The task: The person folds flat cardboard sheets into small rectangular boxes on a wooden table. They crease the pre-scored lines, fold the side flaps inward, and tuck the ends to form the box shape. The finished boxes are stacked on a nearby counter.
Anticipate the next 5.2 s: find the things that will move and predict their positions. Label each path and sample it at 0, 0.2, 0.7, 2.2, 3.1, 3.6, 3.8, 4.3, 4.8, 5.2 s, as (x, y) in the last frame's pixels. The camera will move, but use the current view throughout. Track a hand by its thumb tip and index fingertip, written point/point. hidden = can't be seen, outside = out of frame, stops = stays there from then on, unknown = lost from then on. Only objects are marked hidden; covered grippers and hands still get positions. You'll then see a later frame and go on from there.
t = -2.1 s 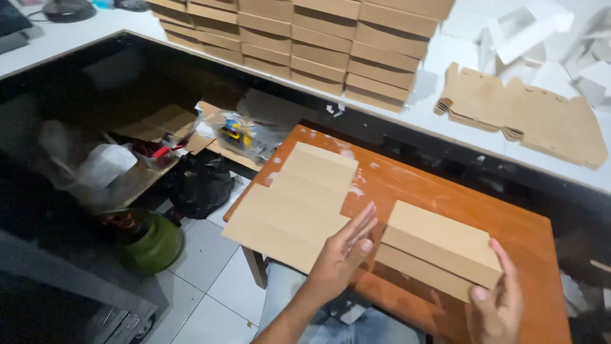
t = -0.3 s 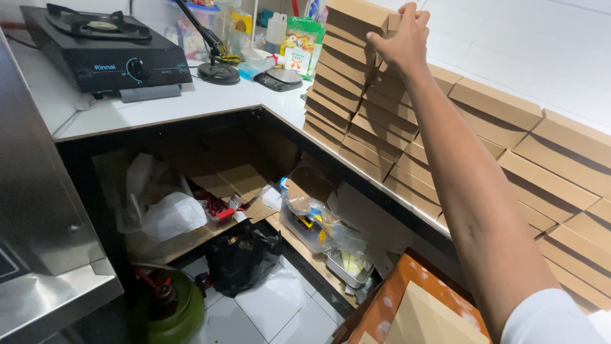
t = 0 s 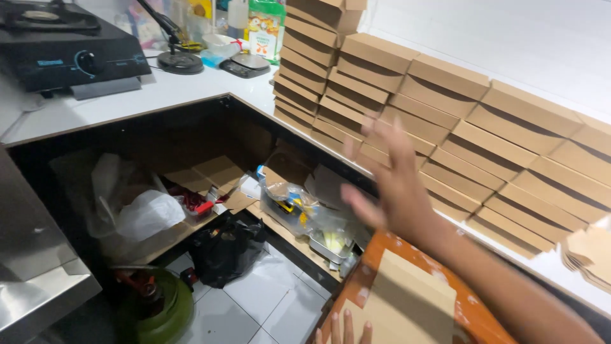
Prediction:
flat pre-scored cardboard sheet: (406, 313) (402, 336) outside outside outside outside outside outside outside outside
left hand: (369, 329)/(367, 323) outside/(369, 326) outside outside outside outside outside outside outside outside
right hand: (342, 187)/(346, 148) outside outside outside outside outside outside outside outside outside

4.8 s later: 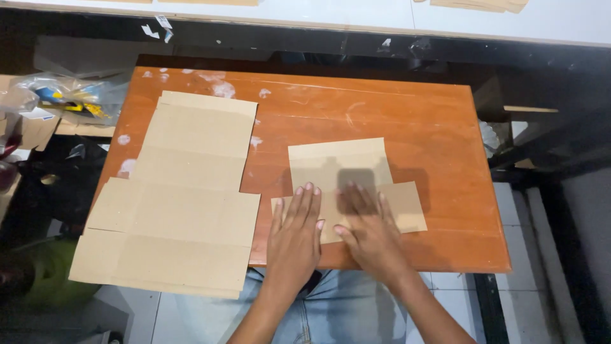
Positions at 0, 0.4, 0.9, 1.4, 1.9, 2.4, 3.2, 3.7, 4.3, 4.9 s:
flat pre-scored cardboard sheet: (344, 193) (343, 192) (345, 194) (358, 220) (355, 208) (352, 205) (353, 195) (342, 198) (343, 200) (334, 201)
left hand: (321, 222)/(318, 190) (315, 225)/(309, 192) (336, 238)/(310, 194) (358, 311)/(355, 253) (335, 327)/(364, 264) (354, 139)/(345, 112) (324, 122)/(312, 117) (318, 184)/(320, 138) (327, 161)/(326, 135) (309, 160)/(311, 135)
right hand: (337, 227)/(336, 189) (335, 219)/(346, 181) (393, 202)/(393, 172) (404, 162)/(403, 124) (356, 143)/(357, 128) (357, 141)/(353, 132) (382, 124)/(384, 108) (380, 169)/(374, 170) (346, 167)/(334, 145) (327, 174)/(332, 139)

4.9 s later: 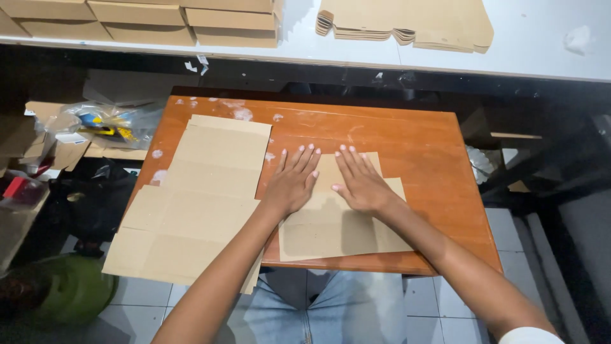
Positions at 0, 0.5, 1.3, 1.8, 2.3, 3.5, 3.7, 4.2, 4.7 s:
flat pre-scored cardboard sheet: (339, 210) (341, 215) (342, 214) (341, 214) (343, 205) (344, 198) (346, 199) (346, 206) (343, 207)
left hand: (317, 172)/(318, 152) (334, 203)/(321, 156) (303, 169)/(294, 124) (320, 273)/(315, 261) (299, 243)/(269, 228) (308, 239)/(311, 238) (309, 242)/(317, 233) (343, 275)/(326, 234) (340, 270)/(330, 258)
right hand: (332, 186)/(336, 156) (346, 189)/(345, 159) (349, 145)/(338, 127) (327, 157)/(323, 132) (350, 144)/(350, 125) (307, 214)/(292, 185) (304, 208)/(283, 185) (291, 223)/(270, 201) (293, 219)/(279, 199)

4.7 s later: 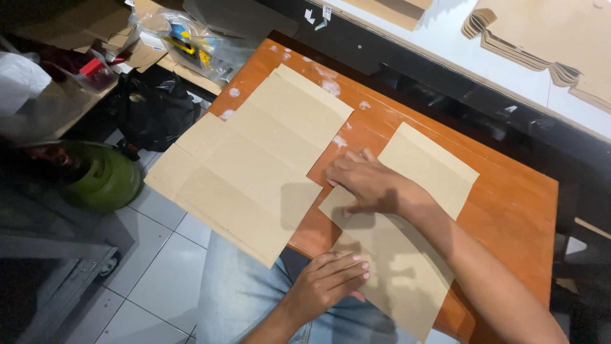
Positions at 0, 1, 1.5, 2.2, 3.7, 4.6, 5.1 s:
flat pre-scored cardboard sheet: (403, 229) (404, 217) (400, 225) (408, 243) (408, 256) (402, 251) (410, 246)
left hand: (369, 291)/(368, 276) (378, 283)/(372, 238) (385, 301)/(396, 251) (380, 273)/(385, 231) (412, 274)/(406, 225) (403, 264)/(406, 221) (427, 238)/(424, 200)
right hand: (340, 216)/(336, 189) (368, 206)/(359, 168) (347, 215)/(346, 184) (395, 208)/(387, 201) (412, 221)/(427, 193) (421, 218)/(412, 189) (444, 179)/(439, 176)

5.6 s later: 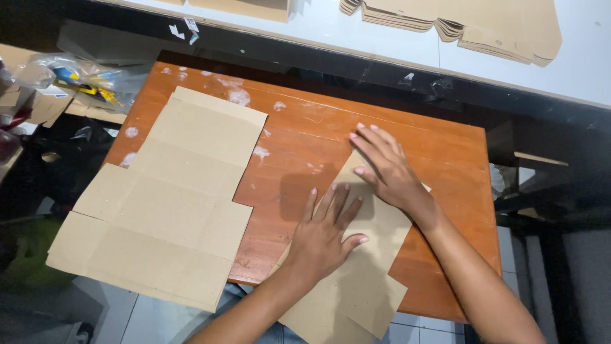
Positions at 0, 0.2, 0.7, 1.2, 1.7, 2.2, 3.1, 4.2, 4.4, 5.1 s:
flat pre-scored cardboard sheet: (355, 244) (356, 245) (358, 254) (356, 252) (365, 245) (351, 201) (369, 213) (383, 198) (382, 204) (382, 206)
left hand: (368, 237)/(356, 200) (366, 235)/(357, 201) (366, 236)/(358, 200) (360, 233)/(353, 200) (344, 231)/(327, 214) (324, 245)/(307, 204) (317, 244)/(313, 213) (336, 240)/(320, 192) (336, 239)/(313, 183) (345, 232)/(324, 186)
right hand: (354, 168)/(351, 138) (357, 169)/(359, 158) (345, 189)/(345, 156) (356, 172)/(349, 154) (365, 226)/(368, 186) (331, 171)/(330, 153) (293, 196)/(297, 178) (324, 193)/(329, 158) (324, 197)/(323, 175) (354, 215)/(343, 182)

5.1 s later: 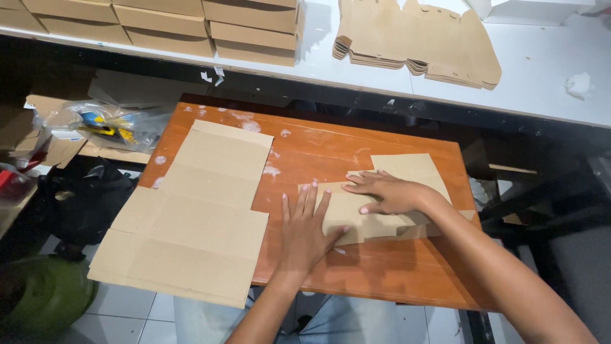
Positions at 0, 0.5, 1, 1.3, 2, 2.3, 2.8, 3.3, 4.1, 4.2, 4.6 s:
flat pre-scored cardboard sheet: (380, 204) (375, 203) (379, 205) (378, 220) (374, 220) (373, 220) (372, 222) (373, 222) (374, 223) (373, 223) (369, 223)
left hand: (351, 228)/(329, 192) (352, 222)/(328, 193) (377, 234)/(359, 187) (359, 248)/(352, 195) (389, 237)/(374, 191) (387, 232)/(370, 191) (389, 230)/(388, 203) (384, 222)/(385, 206) (385, 221)/(383, 207) (384, 222)/(383, 207) (384, 209)/(378, 206)
right hand: (357, 213)/(345, 187) (368, 199)/(356, 173) (373, 231)/(361, 203) (396, 202)/(389, 161) (397, 208)/(405, 177) (402, 221)/(386, 202) (405, 221)/(393, 204) (447, 228)/(447, 234) (443, 225)/(423, 222) (439, 230)/(422, 224) (457, 280)/(429, 251)

